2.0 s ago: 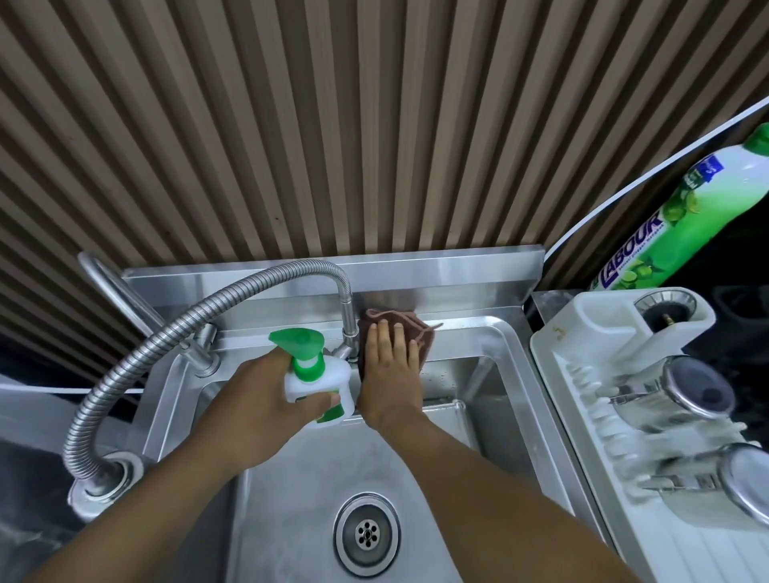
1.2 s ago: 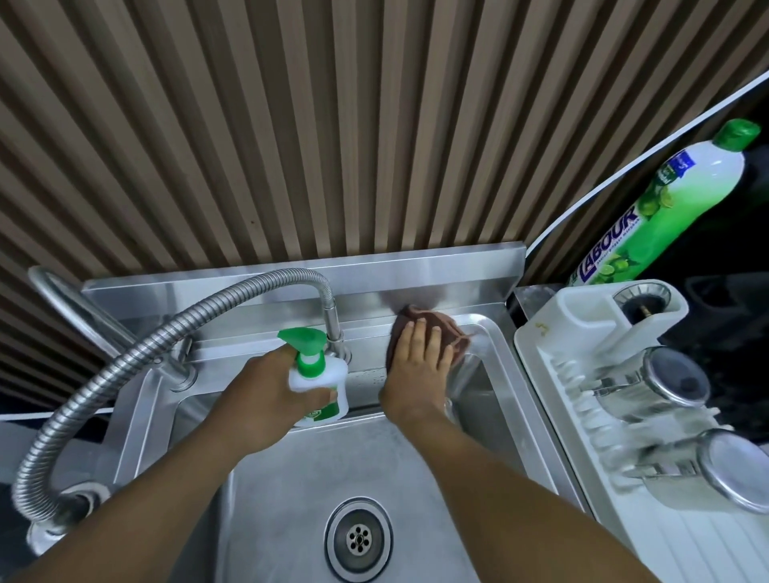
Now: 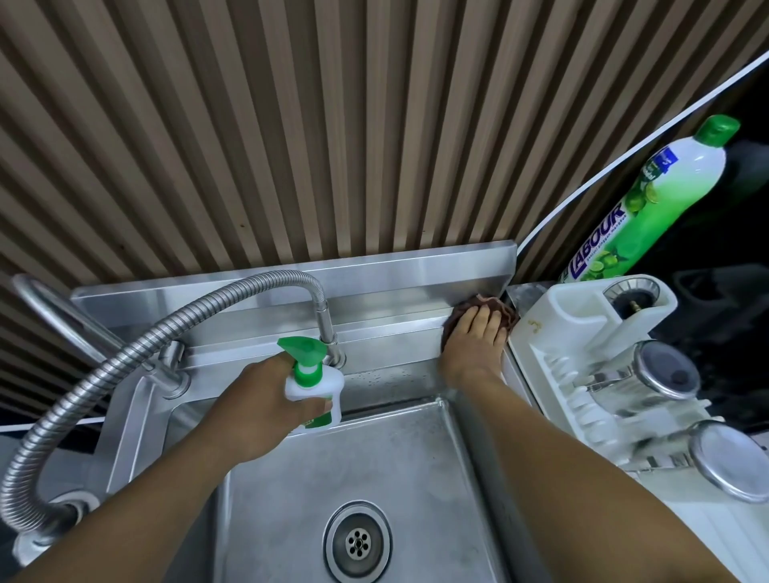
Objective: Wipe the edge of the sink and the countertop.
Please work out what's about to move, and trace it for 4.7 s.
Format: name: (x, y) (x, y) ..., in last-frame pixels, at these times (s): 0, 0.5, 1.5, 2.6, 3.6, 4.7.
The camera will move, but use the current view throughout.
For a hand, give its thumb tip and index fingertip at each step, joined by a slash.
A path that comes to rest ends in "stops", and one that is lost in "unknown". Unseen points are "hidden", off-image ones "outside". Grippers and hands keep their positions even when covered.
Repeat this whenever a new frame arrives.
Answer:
brown cloth: (479, 315) (397, 330) (476, 315) (375, 341) (404, 343) (484, 266)
right hand: (453, 351)/(479, 307) (365, 380)/(378, 319) (454, 360)/(475, 307) (363, 391)/(353, 335) (391, 392)/(385, 335) (432, 280)/(466, 253)

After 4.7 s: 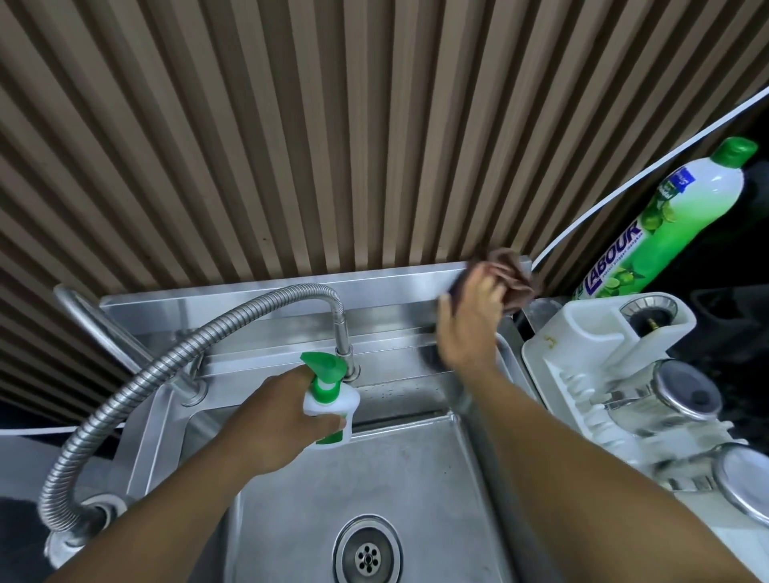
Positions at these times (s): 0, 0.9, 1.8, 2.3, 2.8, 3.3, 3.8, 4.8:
brown cloth: (499, 281) (509, 323) (380, 397) (455, 375) (531, 340) (528, 395) (526, 408) (487, 495)
white soap bottle with green pump: (330, 403) (331, 402) (322, 406) (323, 404) (361, 386) (428, 329) stops
left hand: (343, 418)/(334, 390) (344, 420)/(335, 388) (335, 426)/(326, 397) (339, 423)/(328, 395) (380, 403)/(365, 368) (450, 337)/(430, 316) (449, 344)/(436, 301) (217, 474)/(184, 456)
right hand: (446, 295)/(481, 268) (463, 328)/(495, 321) (403, 363)/(374, 362) (461, 347)/(458, 345) (552, 330)/(527, 310) (545, 383)/(523, 375) (542, 395)/(516, 386) (509, 462)/(471, 467)

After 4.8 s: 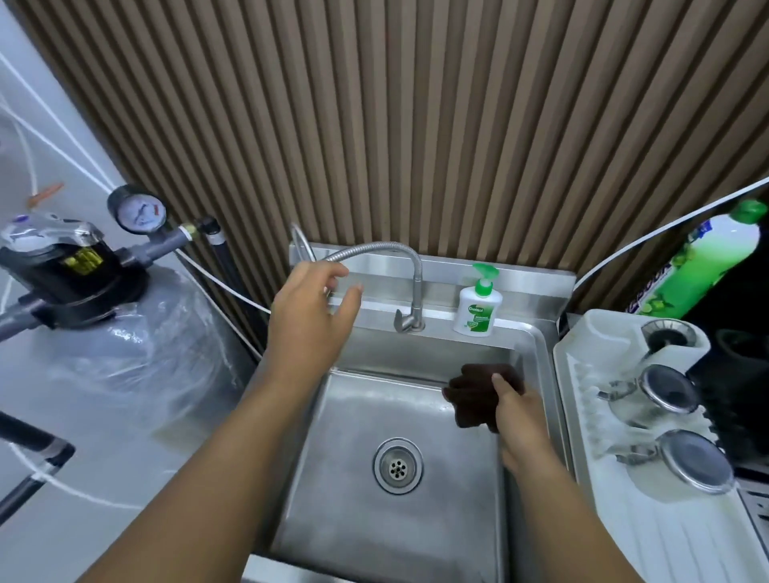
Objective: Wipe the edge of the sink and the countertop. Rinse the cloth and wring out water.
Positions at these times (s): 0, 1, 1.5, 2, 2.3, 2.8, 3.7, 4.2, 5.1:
brown cloth: (478, 394) (458, 451) (430, 464) (424, 477) (419, 479) (402, 473) (378, 453) (380, 453) (400, 477)
flexible metal faucet spout: (342, 255) (415, 296) (411, 300) stops
metal faucet lever handle: (400, 321) hidden hidden (398, 314) (396, 315) (384, 323) stops
left hand: (354, 288)/(345, 277) (420, 339)/(380, 362) (402, 313)/(387, 355) (416, 321)/(411, 324) (407, 316)/(398, 327) (395, 336)/(401, 362) (366, 421)/(368, 421) (370, 411)/(372, 419) (411, 422)/(416, 438)
right hand: (498, 379)/(473, 376) (484, 438)/(457, 434) (454, 452)/(425, 446) (444, 461)/(428, 458) (438, 463)/(427, 462) (424, 455)/(418, 453) (406, 430)/(400, 428) (398, 423)/(391, 426) (410, 436)/(395, 449)

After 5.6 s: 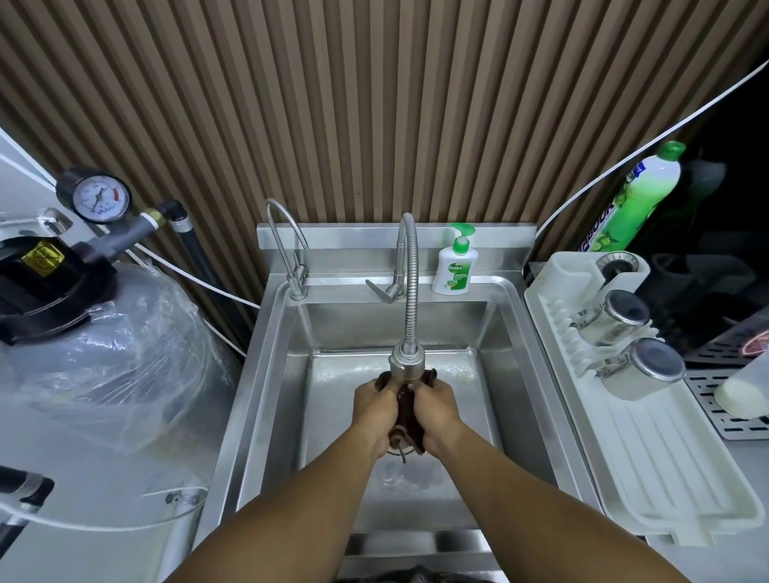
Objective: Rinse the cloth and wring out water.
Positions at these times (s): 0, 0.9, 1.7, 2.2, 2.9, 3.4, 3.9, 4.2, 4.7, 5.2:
left hand: (406, 382)/(408, 390) (418, 369)/(417, 384) (411, 379)/(414, 386) (399, 384)/(404, 375) (409, 379)/(416, 388) (410, 376)/(413, 389) (381, 387)/(392, 384) (409, 376)/(415, 378) (394, 368)/(403, 380) (412, 376)/(414, 386)
right hand: (406, 386)/(398, 392) (409, 365)/(403, 385) (400, 376)/(393, 388) (418, 390)/(410, 375) (399, 382)/(399, 388) (396, 375)/(397, 390) (419, 405)/(406, 386) (414, 377)/(399, 385) (402, 375)/(397, 386) (400, 368)/(398, 380)

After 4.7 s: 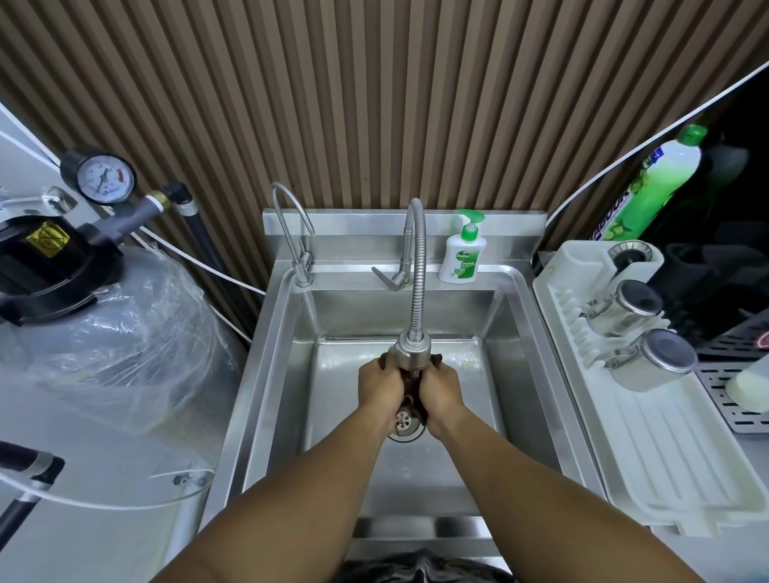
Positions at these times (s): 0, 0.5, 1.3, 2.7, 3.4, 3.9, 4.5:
brown cloth: (411, 389) (415, 406) (413, 398) (408, 401) (413, 401) (402, 420) (402, 414)
left hand: (400, 355)/(408, 368) (418, 364)/(420, 373) (420, 368)/(421, 371) (420, 373)/(422, 386) (399, 278)/(407, 273) (394, 383)/(400, 368) (400, 387)/(410, 404)
right hand: (408, 363)/(403, 373) (407, 356)/(404, 367) (409, 362)/(402, 370) (411, 373)/(403, 381) (418, 363)/(408, 378) (418, 371)/(394, 391) (426, 383)/(397, 386)

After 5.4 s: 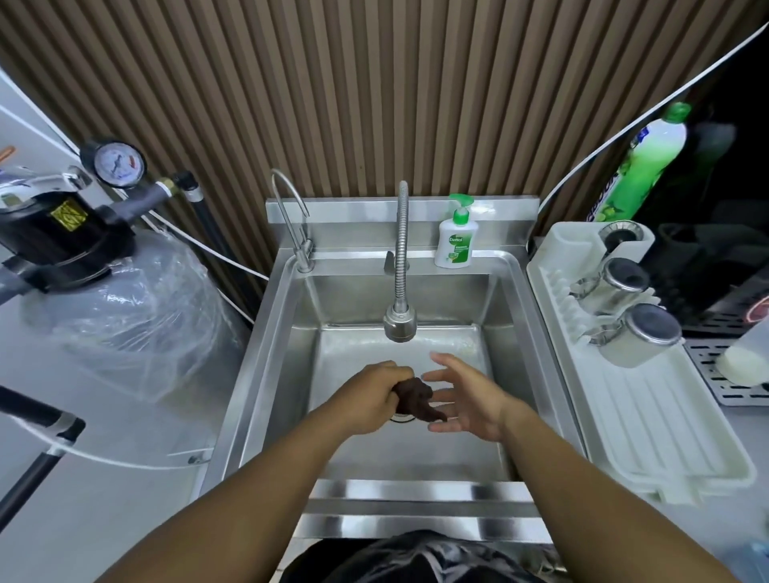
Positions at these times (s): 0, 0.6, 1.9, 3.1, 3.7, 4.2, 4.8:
brown cloth: (416, 399) (426, 408) (405, 397) (405, 408) (402, 397) (400, 398) (423, 432)
left hand: (382, 396)/(403, 399) (402, 399)/(400, 398) (394, 406)/(388, 405) (393, 414)/(397, 406) (390, 408)/(396, 403) (394, 409)/(391, 410) (389, 415)/(392, 404)
right hand: (423, 364)/(416, 387) (411, 401)/(412, 385) (414, 399)/(413, 397) (405, 429)/(410, 421) (431, 422)/(422, 397) (409, 397)/(403, 372) (387, 439)/(383, 451)

